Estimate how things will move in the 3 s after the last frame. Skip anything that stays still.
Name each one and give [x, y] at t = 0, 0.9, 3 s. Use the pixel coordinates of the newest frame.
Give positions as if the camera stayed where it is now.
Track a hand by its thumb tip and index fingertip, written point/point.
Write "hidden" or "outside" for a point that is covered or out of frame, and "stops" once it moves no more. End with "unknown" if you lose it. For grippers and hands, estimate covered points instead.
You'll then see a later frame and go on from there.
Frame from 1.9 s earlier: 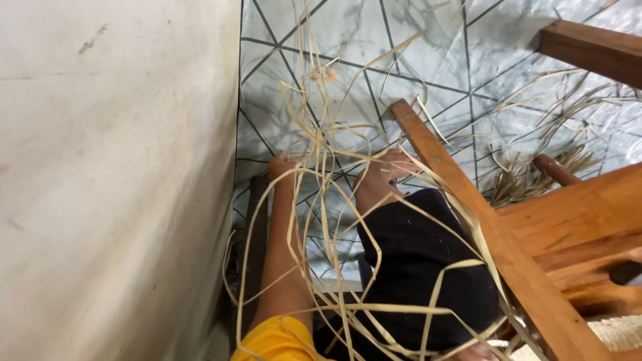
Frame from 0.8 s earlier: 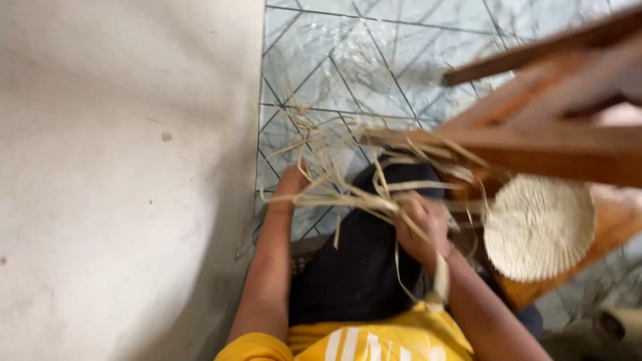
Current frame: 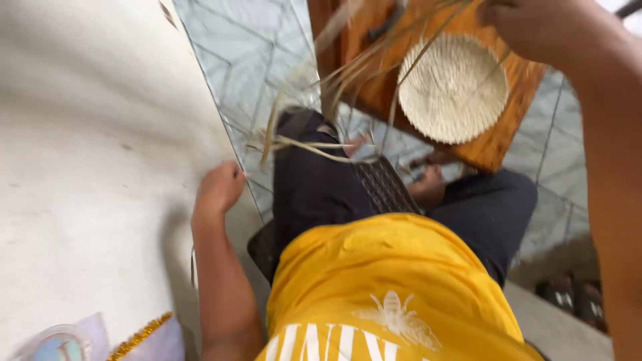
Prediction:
bundle of dried straw strips: [366, 65] outside [317, 86]
left hand: [245, 174]/[237, 183] [449, 62]/[484, 58] unknown
right hand: [477, 19]/[488, 40] [525, 47]/[469, 87] [572, 73]/[584, 75]

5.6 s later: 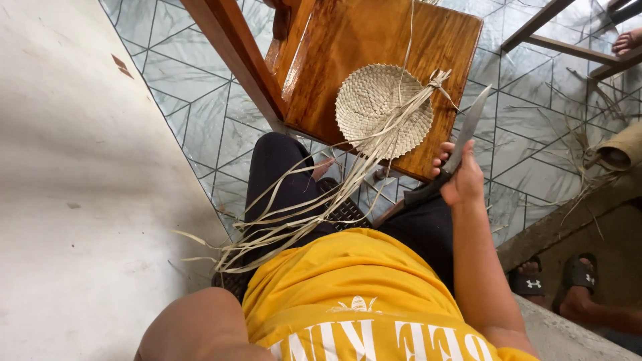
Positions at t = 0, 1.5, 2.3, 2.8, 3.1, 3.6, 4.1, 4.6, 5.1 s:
knife with black handle: [453, 160] [428, 152] [421, 150] [388, 167] [383, 172] [378, 173] [398, 176] [501, 175] [564, 213]
single dried straw strip: hidden [326, 146] [334, 147] [383, 137] [406, 170] [401, 161] [404, 170] [377, 150] [255, 105]
right hand: [472, 143]/[444, 147] [425, 154]/[425, 155] [420, 148]/[414, 148] [390, 162]/[383, 166] [385, 166]/[375, 172] [380, 169]/[373, 179] [406, 168]/[396, 184] [513, 152]/[495, 170] [576, 140]/[562, 161]

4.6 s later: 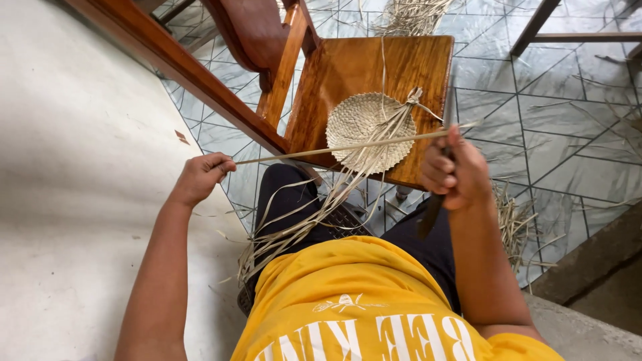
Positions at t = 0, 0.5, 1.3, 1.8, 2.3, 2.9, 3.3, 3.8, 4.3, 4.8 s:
knife with black handle: [445, 148] [525, 173] [359, 172] [348, 183] [398, 189] [463, 145] [586, 153] [349, 192] [338, 201] [334, 198]
single dried straw strip: [341, 148] [251, 134] [318, 148] [351, 177] [349, 176] [348, 161] [196, 177] [333, 202] [332, 205] [336, 201]
left hand: [232, 165]/[235, 171] [209, 174]/[212, 173] [302, 157]/[300, 159] [339, 191]/[343, 196] [311, 192]/[310, 198] [238, 190]/[236, 196] [187, 221]/[189, 227] [318, 212]/[328, 210] [324, 209]/[331, 222] [329, 221]/[331, 228]
right hand: [456, 126]/[444, 146] [524, 106]/[513, 127] [356, 175]/[362, 188] [345, 182]/[349, 195] [393, 157]/[388, 173] [474, 124]/[458, 144] [606, 122]/[587, 141] [342, 200]/[347, 205] [328, 215]/[333, 213] [336, 199]/[352, 225]

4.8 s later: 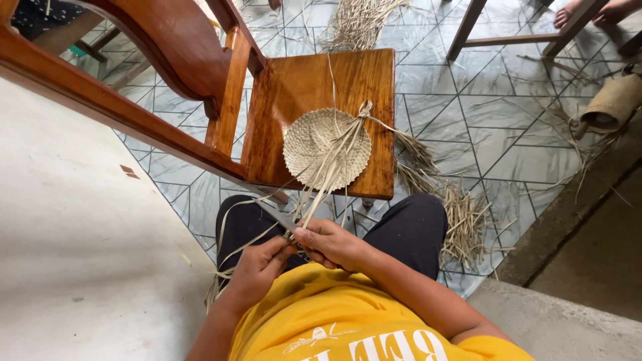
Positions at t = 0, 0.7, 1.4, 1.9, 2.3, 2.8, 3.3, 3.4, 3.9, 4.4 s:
knife with black handle: [293, 229] [398, 173] [326, 192] [313, 201] [389, 175] [446, 176] [406, 171] [374, 168] [346, 179] [352, 177]
single dried straw strip: [296, 231] [293, 200] [300, 190] [310, 205] [303, 184] [85, 166] [106, 196] [219, 79] [382, 161] [382, 159]
left hand: [292, 251]/[294, 259] [189, 242]/[198, 249] [286, 185]/[296, 192] [301, 212]/[309, 219] [213, 209]/[216, 211] [58, 235]/[62, 223] [15, 216]/outside [161, 191]/[148, 168] [308, 199]/[310, 190] [307, 203]/[312, 202]
right hand: [294, 230]/[315, 253] [398, 153]/[390, 171] [322, 200]/[334, 211] [315, 196]/[318, 214] [392, 146]/[385, 169] [454, 140]/[446, 159] [401, 154]/[399, 166] [374, 165]/[373, 174] [351, 170]/[344, 185] [351, 169]/[345, 178]

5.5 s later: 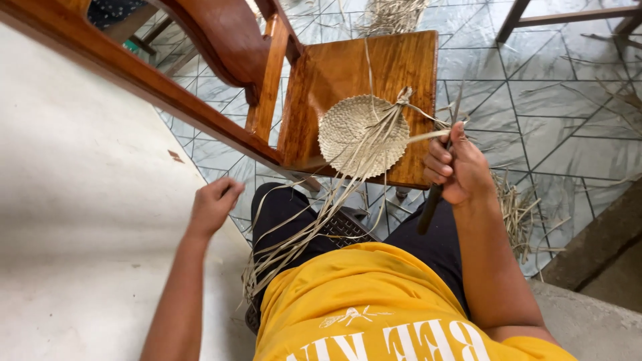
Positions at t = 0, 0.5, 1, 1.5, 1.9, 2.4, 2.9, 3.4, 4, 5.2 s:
knife with black handle: [447, 152] [383, 187] [373, 184] [496, 143] [371, 185] [478, 145] [361, 188] [439, 155] [356, 188] [362, 199]
single dried straw strip: [351, 152] [366, 172] [361, 178] [361, 154] [354, 179] [364, 163] [348, 190] [341, 166] [349, 195] [319, 204]
left hand: [244, 185]/[244, 195] [343, 179]/[345, 177] [345, 181]/[348, 182] [249, 178]/[250, 179] [330, 182]/[332, 186] [284, 186]/[282, 186] [345, 194]/[343, 207] [246, 193]/[246, 199] [352, 208]/[353, 198] [278, 217]/[280, 223]
right hand: [457, 123]/[440, 139] [386, 159]/[386, 175] [372, 169]/[367, 183] [512, 120]/[495, 137] [375, 171]/[373, 184] [479, 123]/[470, 141] [361, 181]/[360, 194] [443, 133]/[433, 152] [352, 188]/[353, 199] [362, 185]/[363, 201]

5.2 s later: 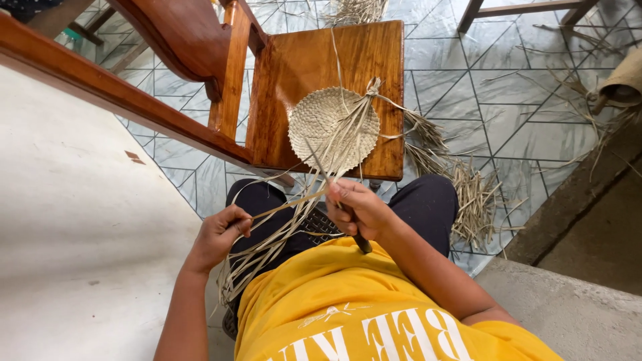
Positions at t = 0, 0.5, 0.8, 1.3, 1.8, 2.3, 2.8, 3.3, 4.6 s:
knife with black handle: [335, 196] [405, 148] [353, 178] [532, 143] [339, 176] [348, 187] [376, 175] [342, 180] [405, 147]
single dried straw strip: [291, 204] [304, 183] [322, 176] [257, 145] [317, 176] [326, 180] [310, 186] [332, 180] [324, 163]
left hand: [249, 220]/[251, 225] [215, 220]/[216, 222] [278, 188]/[277, 186] [220, 156]/[231, 160] [307, 167]/[308, 168] [315, 190]/[314, 189] [236, 207]/[230, 191] [328, 196]/[326, 208] [250, 185]/[255, 190]
right hand: [334, 181]/[336, 197] [411, 130]/[402, 150] [353, 157]/[353, 169] [515, 119]/[531, 137] [339, 181]/[343, 191] [348, 164]/[344, 182] [376, 153]/[375, 168] [345, 178]/[344, 194] [410, 127]/[401, 147]

